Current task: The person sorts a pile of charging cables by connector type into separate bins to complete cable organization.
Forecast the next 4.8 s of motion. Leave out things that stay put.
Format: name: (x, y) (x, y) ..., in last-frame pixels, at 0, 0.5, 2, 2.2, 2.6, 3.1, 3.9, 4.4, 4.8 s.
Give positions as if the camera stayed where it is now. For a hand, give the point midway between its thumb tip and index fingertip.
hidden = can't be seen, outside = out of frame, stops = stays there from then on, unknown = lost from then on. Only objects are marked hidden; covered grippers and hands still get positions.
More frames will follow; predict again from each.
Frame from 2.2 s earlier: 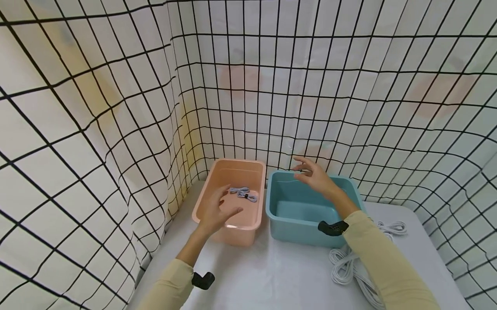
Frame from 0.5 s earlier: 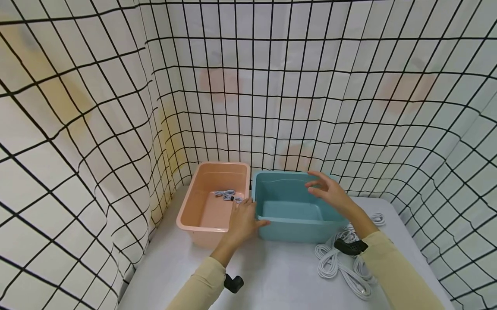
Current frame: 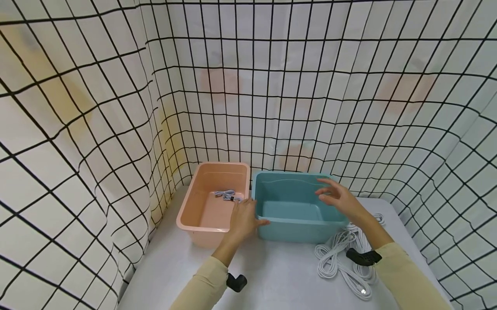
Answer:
thick coiled white cable: (335, 251) (335, 251) (335, 251) (335, 251) (335, 251) (335, 251) (335, 251) (338, 251) (348, 252)
right hand: (321, 187) (330, 194) (353, 227) (352, 233) (347, 247) (342, 260) (338, 263) (345, 262) (357, 260)

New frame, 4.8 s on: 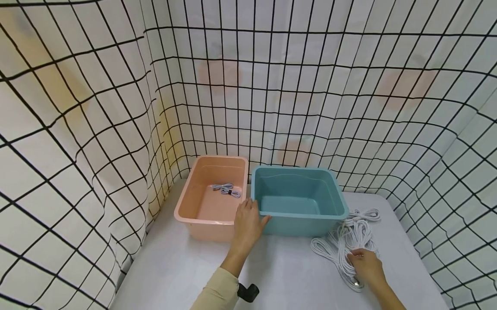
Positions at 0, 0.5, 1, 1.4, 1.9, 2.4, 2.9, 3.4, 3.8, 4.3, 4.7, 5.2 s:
thick coiled white cable: (344, 246) (350, 251) (355, 256) (358, 250) (349, 222) (331, 197) (319, 184) (304, 177) (284, 199) stops
right hand: (352, 254) (360, 253) (370, 258) (374, 254) (367, 222) (349, 196) (337, 183) (321, 176) (314, 159) (316, 166) (322, 173) (335, 186)

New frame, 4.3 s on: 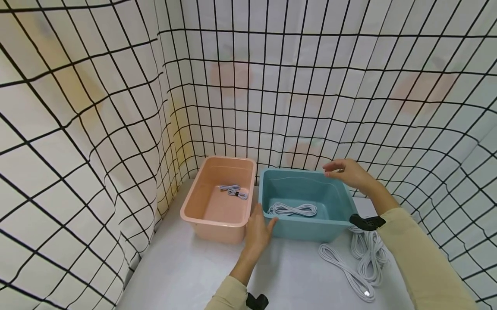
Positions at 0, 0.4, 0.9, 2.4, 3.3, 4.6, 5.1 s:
slim coiled white cable: (346, 269) (346, 269) (346, 269) (346, 269) (346, 269) (347, 266) (355, 259)
right hand: (326, 170) (332, 177) (346, 192) (361, 241) (356, 263) (355, 268) (364, 262)

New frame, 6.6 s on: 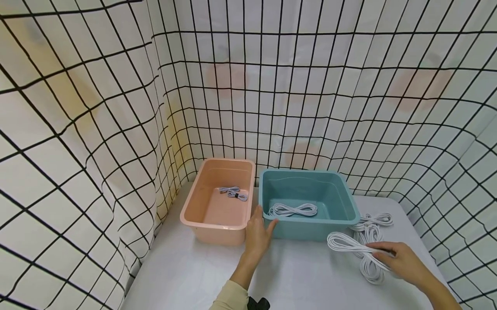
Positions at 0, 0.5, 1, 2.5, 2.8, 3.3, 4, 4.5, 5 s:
slim coiled white cable: (360, 247) (361, 242) (362, 235) (318, 175) (302, 199) stops
right hand: (370, 250) (370, 243) (371, 235) (329, 174) (326, 161) (330, 164) (342, 170) (355, 177) (366, 190)

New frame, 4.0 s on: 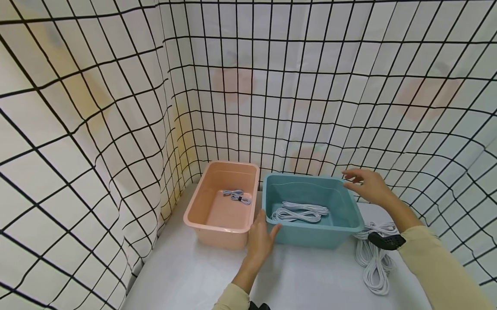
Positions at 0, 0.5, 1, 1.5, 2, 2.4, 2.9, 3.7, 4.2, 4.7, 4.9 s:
long coiled white cable: (377, 261) (377, 261) (377, 261) (377, 261) (377, 261) (377, 261) (377, 260) (379, 260) (385, 255) (405, 240) (408, 225)
right hand: (346, 178) (359, 185) (370, 199) (384, 219) (389, 238) (388, 248) (383, 271) (391, 273) (403, 266) (422, 248) (424, 234)

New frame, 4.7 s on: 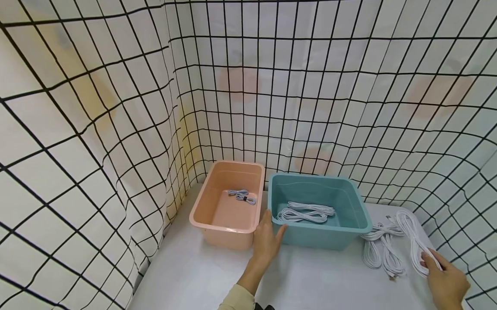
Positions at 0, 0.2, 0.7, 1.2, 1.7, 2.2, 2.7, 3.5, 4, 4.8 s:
long coiled white cable: (415, 241) (418, 227) (392, 197) (369, 182) (343, 173) (322, 168) (314, 210) stops
right hand: (432, 250) (434, 235) (406, 203) (382, 186) (357, 173) (336, 163) (342, 155) (348, 167) (361, 173) (382, 194)

